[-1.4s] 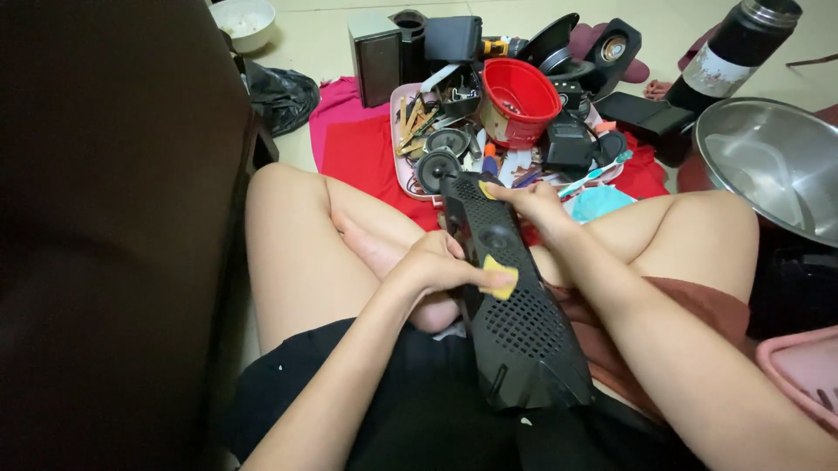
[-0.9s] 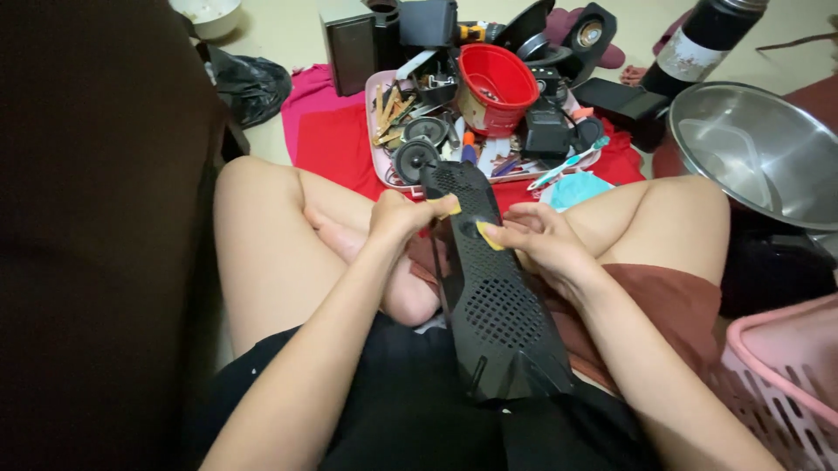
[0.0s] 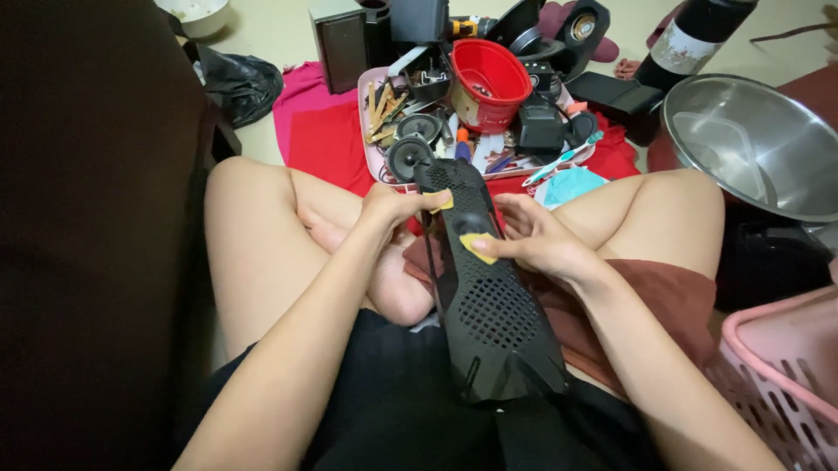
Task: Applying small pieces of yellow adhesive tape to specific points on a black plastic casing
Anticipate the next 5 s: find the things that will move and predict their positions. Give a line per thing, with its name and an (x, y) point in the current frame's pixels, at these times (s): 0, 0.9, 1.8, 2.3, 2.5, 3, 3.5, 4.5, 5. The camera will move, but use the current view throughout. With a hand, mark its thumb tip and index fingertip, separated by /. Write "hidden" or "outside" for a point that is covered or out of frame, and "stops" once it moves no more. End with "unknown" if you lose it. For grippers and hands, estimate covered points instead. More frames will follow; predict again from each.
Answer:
small yellow piece: (443, 200) (436, 212) (473, 259) (451, 226) (464, 248) (470, 264) (440, 202) (446, 200) (449, 198)
small yellow piece: (479, 247) (463, 218) (469, 183) (459, 202) (453, 184) (449, 179) (478, 209) (466, 180) (464, 167)
left hand: (448, 200)/(417, 213) (442, 212)/(409, 219) (476, 269)/(430, 257) (454, 239)/(415, 232) (467, 260)/(427, 247) (477, 274)/(430, 255) (445, 208)/(410, 197) (453, 206)/(421, 196) (461, 203)/(423, 189)
right hand: (467, 250)/(492, 195) (458, 222)/(485, 198) (453, 184)/(483, 180) (452, 201)/(484, 188) (445, 185)/(475, 181) (439, 181)/(478, 175) (478, 205)/(513, 197) (466, 182)/(487, 185) (470, 173)/(482, 173)

